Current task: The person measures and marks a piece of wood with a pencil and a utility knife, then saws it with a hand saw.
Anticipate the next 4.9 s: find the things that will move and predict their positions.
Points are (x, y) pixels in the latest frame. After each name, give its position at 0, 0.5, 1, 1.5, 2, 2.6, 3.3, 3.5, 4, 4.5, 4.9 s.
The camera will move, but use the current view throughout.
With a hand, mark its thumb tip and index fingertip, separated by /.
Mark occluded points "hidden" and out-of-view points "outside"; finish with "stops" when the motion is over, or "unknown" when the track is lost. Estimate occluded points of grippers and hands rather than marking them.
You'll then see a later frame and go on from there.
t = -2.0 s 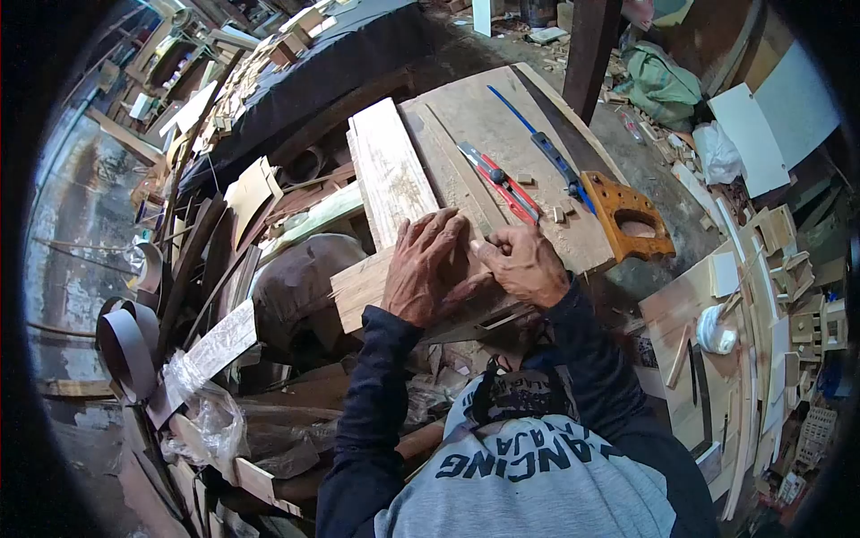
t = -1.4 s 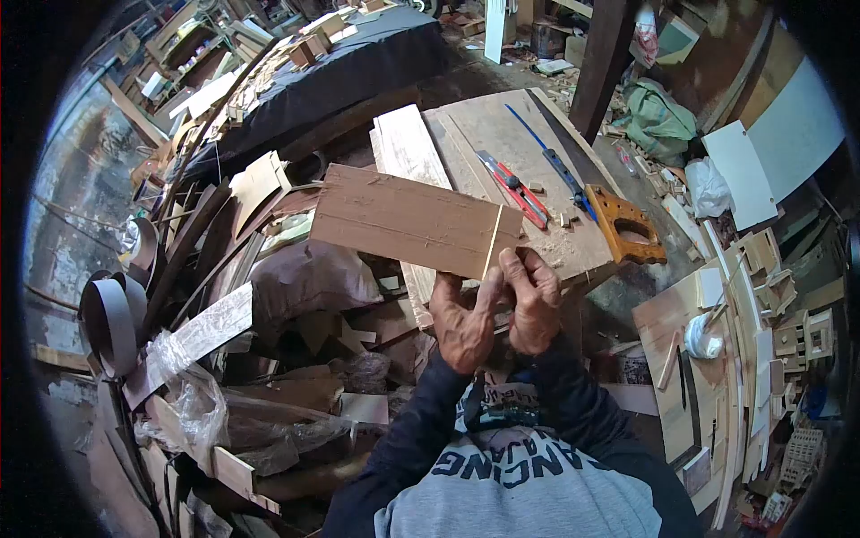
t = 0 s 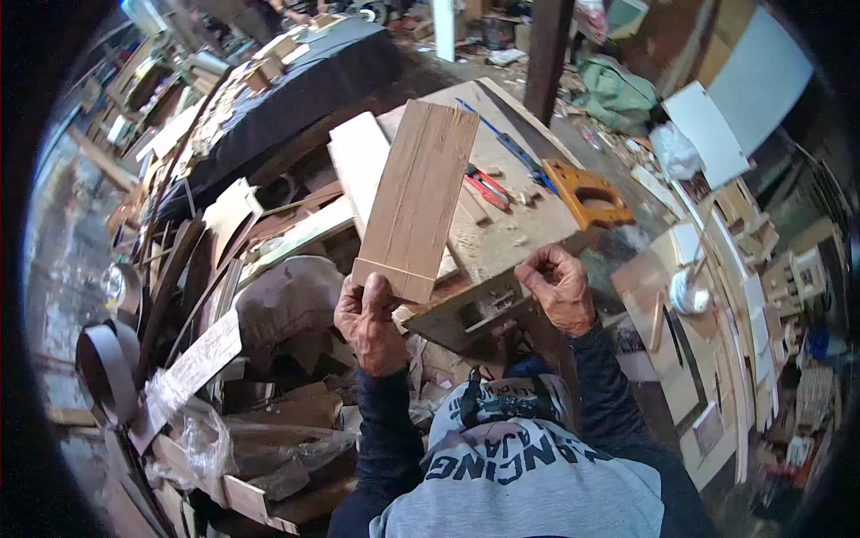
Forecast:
rectangular plywood board: (417, 199) (638, 327) (652, 332) (690, 358) (695, 367) (689, 376) stops
small wooden guide block: (394, 282) (555, 361) (598, 382) (647, 404) (658, 395) (655, 395) (651, 392) stops
dark marking pen: (673, 336) (674, 336) (674, 337) (707, 376) (727, 432) (704, 414) (690, 405) (686, 400) (686, 395) (681, 393) (697, 420)
left hand: (370, 282)/(373, 276) (547, 353)/(547, 331) (590, 375)/(591, 360) (647, 395)/(643, 384) (660, 384)/(652, 386) (654, 388)/(652, 385) (649, 385)/(646, 384) stops
right hand: (518, 268)/(522, 270) (668, 355)/(671, 352) (682, 359)/(690, 350) (704, 398)/(712, 390) (721, 425)/(722, 427) (702, 407)/(700, 402) (688, 399)/(688, 392) (685, 396)/(684, 389) (686, 391)/(682, 382) (680, 388)/(677, 383) (682, 416)/(681, 414)

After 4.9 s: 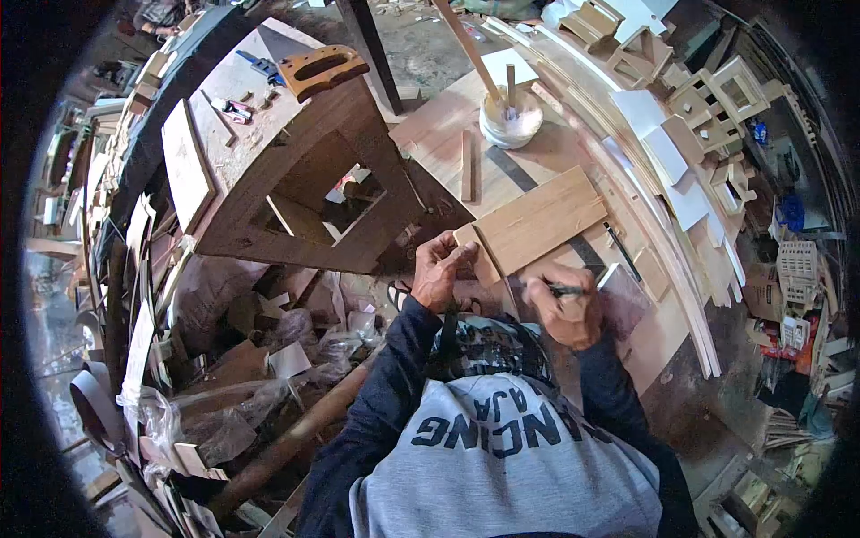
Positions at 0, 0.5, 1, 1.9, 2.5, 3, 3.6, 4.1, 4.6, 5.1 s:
rectangular plywood board: (533, 222) (538, 216) (538, 214) (534, 222) (562, 203) (539, 214) (531, 219) (523, 222) stops
dark marking pen: (564, 289) (520, 245) (518, 244) (552, 259) (500, 186) (516, 241) (518, 269) stops
left hand: (472, 244)/(473, 247) (470, 242)/(474, 243) (472, 240)/(475, 241) (471, 239)/(473, 238) (472, 238)/(476, 240) (471, 237)/(474, 242) (479, 240)/(479, 244) (477, 241)/(461, 230) (475, 244)/(461, 234) (456, 237)/(465, 232)
right hand: (530, 285)/(530, 281) (507, 238)/(504, 232) (505, 238)/(501, 232) (540, 249)/(545, 261) (481, 191)/(497, 195) (505, 234)/(503, 228) (490, 278)/(514, 263) (496, 277)/(514, 273) stops

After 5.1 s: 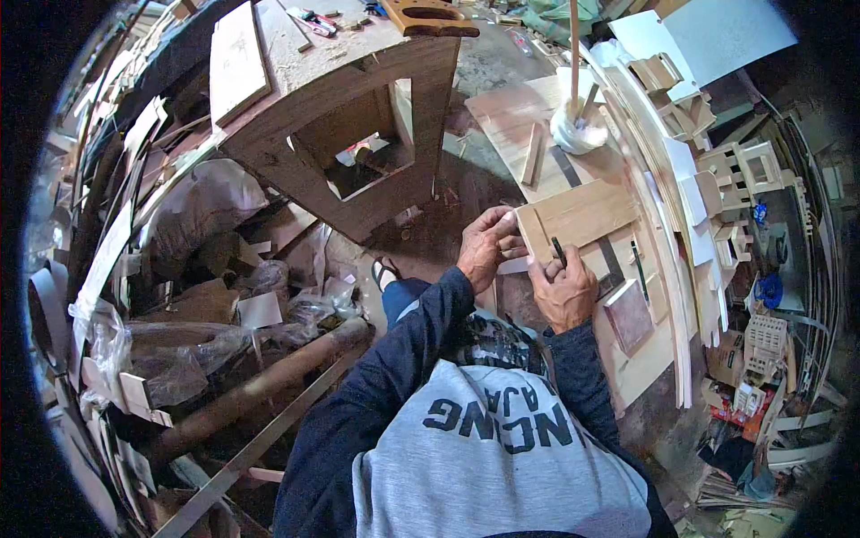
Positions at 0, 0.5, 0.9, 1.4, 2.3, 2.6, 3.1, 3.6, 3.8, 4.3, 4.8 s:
dark marking pen: (559, 253) (556, 253) (556, 251) (556, 249) (557, 249) (559, 249) (656, 243) (677, 203) (681, 197) (691, 238) (669, 205)
left hand: (510, 214)/(516, 212) (510, 218)/(518, 213) (509, 221)/(518, 213) (514, 220)/(523, 216) (531, 231)/(526, 222) (533, 232)/(517, 211) (531, 232)/(517, 208) (533, 230)/(529, 227) stops
right hand: (535, 259)/(556, 260) (533, 262)/(556, 262) (534, 264)/(556, 261) (532, 260)/(557, 260) (535, 262)/(558, 261) (537, 259)/(558, 258) (638, 234)/(608, 233) (578, 221)/(575, 219) (578, 219)/(574, 218) (604, 262)/(601, 263) (579, 225)/(576, 216)

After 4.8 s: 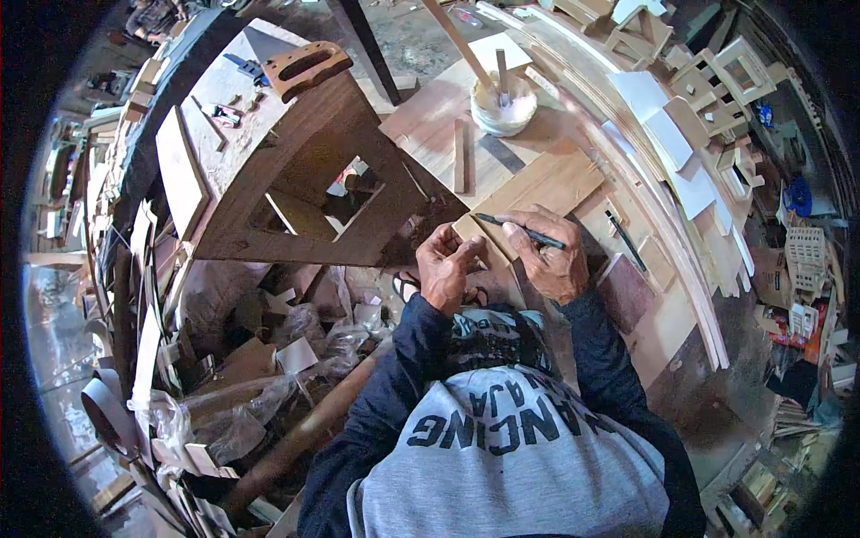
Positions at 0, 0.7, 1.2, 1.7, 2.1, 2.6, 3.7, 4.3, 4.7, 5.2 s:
rectangular plywood board: (533, 199) (531, 204) (535, 202) (533, 197) (537, 202) (531, 205) (537, 202) (312, 163) (191, 272) (157, 229)
small wooden guide block: (481, 239) (483, 239) (485, 234) (494, 238) (504, 236) (598, 202) (600, 210) stops
dark marking pen: (521, 231) (546, 242) (609, 217) (576, 218) stops
left hand: (477, 239)/(474, 235) (479, 238)/(476, 231) (482, 233)/(479, 223) (476, 219)/(463, 211) (464, 218)/(467, 214) (478, 239)/(480, 236) (480, 262)/(477, 250) (393, 311)/(387, 290) (202, 253)/(187, 216) (151, 213)/(155, 218)
right hand: (513, 227)/(508, 217) (526, 241)/(532, 242) (594, 193)/(622, 216) (499, 262)/(522, 237) (514, 259)/(529, 234) (598, 227)/(614, 218) (601, 224)/(610, 214) (405, 179)/(401, 173) (225, 224)/(235, 224) (201, 149)/(199, 139)

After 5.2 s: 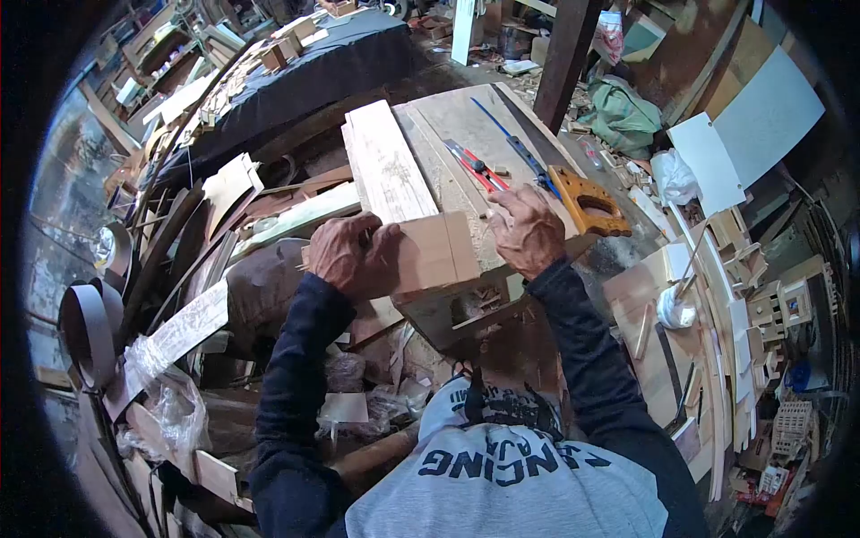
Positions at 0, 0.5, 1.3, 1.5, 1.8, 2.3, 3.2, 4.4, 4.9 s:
rectangular plywood board: (399, 258) (396, 229) (399, 225) stops
long thin wood strip: (453, 159) (453, 159) (453, 159) (453, 159) (466, 163) (500, 152) (699, 411) hidden hidden
blue mini hacksaw: (517, 147) (517, 147) (517, 147) (517, 147) (517, 147) (517, 147) (517, 147) (510, 135) (497, 132)
left hand: (395, 231)/(379, 233) (385, 204)/(367, 196) (441, 226)/(430, 193) (447, 230)/(434, 195) (447, 229)/(432, 197) (449, 230)/(436, 195) (627, 364)/(642, 345) (530, 184)/(510, 175) (514, 168)/(490, 166)
right hand: (496, 215)/(496, 201) (484, 209)/(492, 199) (514, 210)/(520, 205) (528, 217)/(532, 210) (491, 218)/(506, 208) (556, 222)/(554, 220) (709, 470)/(710, 464) (525, 163)/(528, 159) (508, 151)/(514, 151)

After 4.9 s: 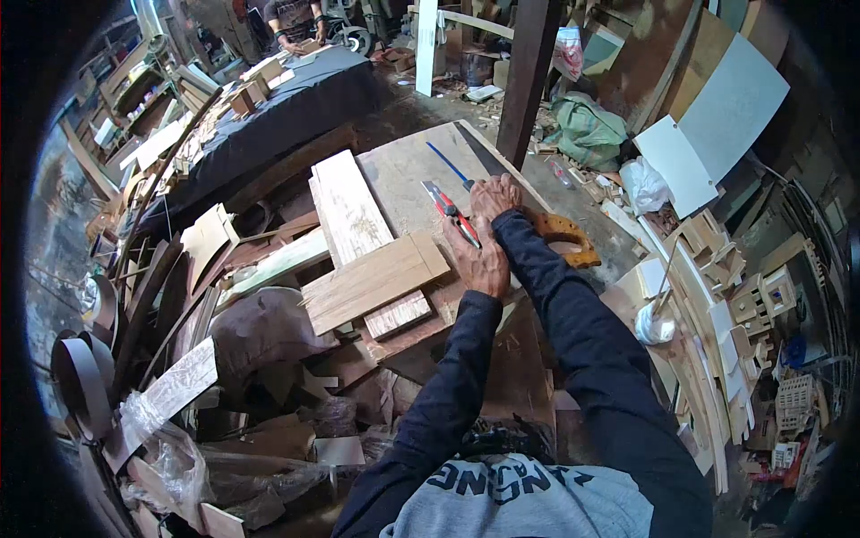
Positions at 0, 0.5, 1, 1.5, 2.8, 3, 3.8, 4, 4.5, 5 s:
red utility knife: (453, 215) (442, 212) (447, 206) (470, 183) (701, 392) (698, 379) (700, 401) (700, 401) hidden hidden
blue mini hacksaw: (461, 175) (447, 186) (461, 196) (489, 166) (699, 378) stops
small wood offcuts: (497, 242) (497, 242) (497, 242) (497, 242) (497, 242) (497, 242) (502, 269) (486, 259) (571, 292) (689, 377)
left hand: (478, 217)/(455, 215) (465, 205)/(435, 212) (472, 203)/(441, 210) (484, 204)/(451, 196) (700, 404)/(701, 398) (702, 404)/(702, 396) (504, 289)/(504, 272) (477, 271)/(475, 252) (579, 297)/(579, 278) (698, 374)/(696, 369)
right hand: (473, 193)/(479, 192) (463, 211)/(477, 203) (468, 210)/(476, 203) (485, 194)/(499, 190) (700, 403)/(709, 385) (700, 406)/(711, 388) (517, 273)/(520, 247) (491, 247)/(494, 232) (579, 307)/(578, 293) (703, 371)/(704, 366)

